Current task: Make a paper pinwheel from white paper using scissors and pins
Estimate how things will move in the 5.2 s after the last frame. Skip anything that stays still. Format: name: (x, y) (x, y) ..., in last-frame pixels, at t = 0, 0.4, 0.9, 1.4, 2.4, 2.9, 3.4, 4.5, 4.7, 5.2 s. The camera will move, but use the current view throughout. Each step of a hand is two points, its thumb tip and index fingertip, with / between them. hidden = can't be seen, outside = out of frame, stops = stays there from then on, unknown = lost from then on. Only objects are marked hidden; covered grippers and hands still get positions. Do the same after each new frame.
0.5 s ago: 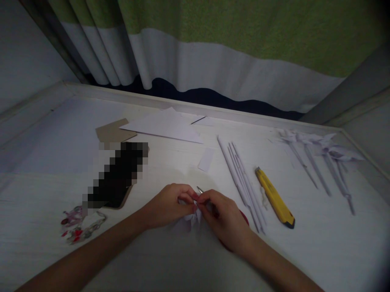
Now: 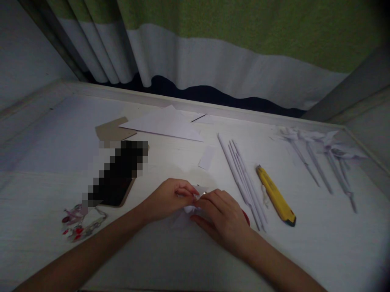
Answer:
white paper pinwheel head: (191, 210) (189, 209) (187, 212) (185, 211) (187, 214) (187, 216) (190, 218) (190, 207) (189, 204) (190, 199)
left hand: (197, 201)/(199, 198) (195, 199)/(198, 199) (195, 199)/(198, 201) (188, 199)/(192, 202) (190, 203)/(194, 206) (189, 204)/(195, 206) (193, 207)/(195, 211) (189, 204)/(195, 203) (189, 200)/(195, 201) (190, 197)/(193, 194)
right hand: (194, 217)/(193, 205) (194, 213)/(194, 202) (192, 216)/(191, 208) (191, 218)/(189, 215) (194, 223)/(188, 215) (194, 221)/(188, 214) (194, 213)/(190, 211) (196, 216)/(189, 210) (195, 212)/(188, 207) (194, 214)/(186, 205)

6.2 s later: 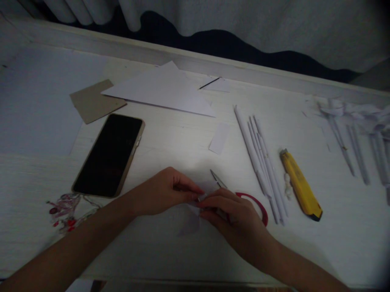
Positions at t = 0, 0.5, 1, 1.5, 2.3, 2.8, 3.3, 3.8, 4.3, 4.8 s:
white paper pinwheel head: (194, 211) (193, 209) (194, 209) (193, 209) (192, 209) (194, 206) (200, 200) (203, 194) (208, 198) (215, 213)
left hand: (199, 201)/(207, 202) (197, 196)/(205, 199) (197, 194)/(205, 198) (197, 194)/(205, 198) (197, 192)/(206, 196) (200, 194)/(207, 201) (205, 221)/(205, 198) (208, 216)/(201, 200) (212, 222)/(206, 204) (210, 244)/(215, 223)
right hand: (202, 214)/(195, 207) (200, 210)/(195, 203) (201, 210)/(196, 203) (199, 208)/(195, 203) (197, 205)/(193, 201) (202, 208)/(206, 197) (204, 215)/(209, 193) (212, 210)/(210, 202) (232, 202)/(230, 190) (228, 200)/(223, 193)

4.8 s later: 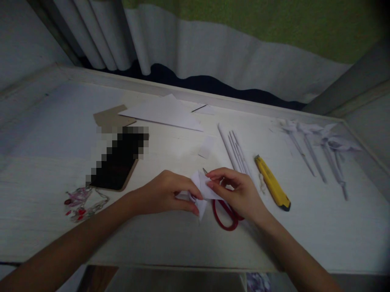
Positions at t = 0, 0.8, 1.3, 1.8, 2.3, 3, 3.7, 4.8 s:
white paper pinwheel head: (200, 193) (200, 198) (199, 198) (201, 198) (201, 198) (201, 192) (194, 194) (191, 209)
left hand: (196, 213)/(200, 201) (197, 213)/(201, 204) (198, 214)/(202, 203) (199, 213)/(201, 203) (199, 212)/(201, 203) (200, 196)/(195, 190) (184, 169)/(192, 164) (183, 189)/(188, 194)
right hand: (210, 184)/(206, 179) (209, 198)/(205, 194) (207, 192)/(205, 188) (207, 193)/(206, 187) (207, 194)/(206, 187) (209, 202)/(200, 182) (199, 201)/(193, 194) (203, 217)/(191, 210)

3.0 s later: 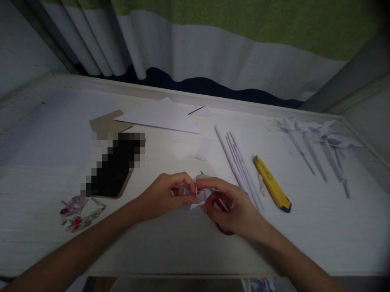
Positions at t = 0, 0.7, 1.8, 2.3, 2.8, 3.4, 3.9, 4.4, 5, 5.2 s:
white paper pinwheel head: (198, 197) (191, 199) (188, 215) (188, 229) stops
left hand: (197, 202)/(192, 196) (180, 174)/(189, 168) (180, 194)/(186, 199) (184, 212)/(187, 209) (185, 210)/(191, 212) (181, 213)/(187, 209) (185, 207)/(186, 211) (184, 215)/(187, 220) (181, 218)/(191, 218) (181, 216)/(185, 219)
right hand: (206, 208)/(196, 187) (197, 207)/(190, 199) (200, 223)/(187, 216) (198, 241)/(186, 232) (197, 234)/(187, 225) stops

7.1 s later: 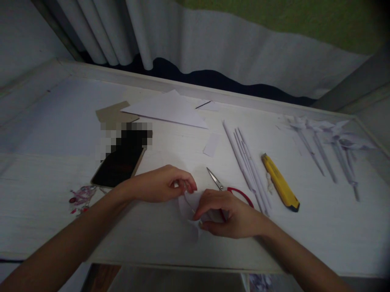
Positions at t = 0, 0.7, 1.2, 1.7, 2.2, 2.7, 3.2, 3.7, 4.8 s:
left hand: (183, 190)/(195, 194) (185, 198)/(193, 203) (192, 203)/(194, 207) (192, 202)/(193, 208) (192, 204)/(192, 210) (192, 203)/(193, 210) (191, 203)/(191, 211) stops
right hand: (205, 229)/(195, 221) (206, 232)/(197, 226) (205, 226)/(196, 219) (203, 224)/(194, 215) (202, 223)/(194, 215) (199, 221)/(192, 212) (195, 219)/(191, 211) stops

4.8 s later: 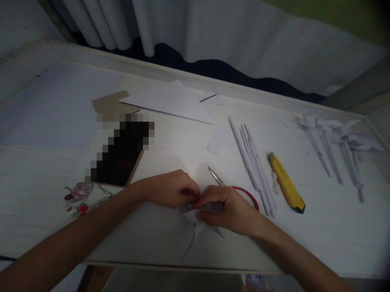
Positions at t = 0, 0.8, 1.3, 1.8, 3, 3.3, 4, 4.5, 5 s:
white paper pinwheel head: (196, 219) (196, 219) (198, 208) (204, 184) (214, 195) (216, 198) (215, 192) (215, 188) (213, 182)
left hand: (194, 201)/(196, 211) (193, 202)/(196, 210) (197, 210)/(199, 201) (204, 190)/(204, 178) (205, 208)/(208, 198) (210, 210)/(210, 204) (207, 210)/(209, 200) (206, 200)/(203, 195) (206, 198)/(210, 189)
right hand: (200, 218)/(193, 210) (200, 215)/(190, 210) (200, 213)/(201, 199) (214, 186)/(218, 162) (219, 200)/(216, 173) (218, 194)/(211, 180) (221, 189)/(213, 177) (223, 187)/(217, 172) (216, 198)/(212, 174)

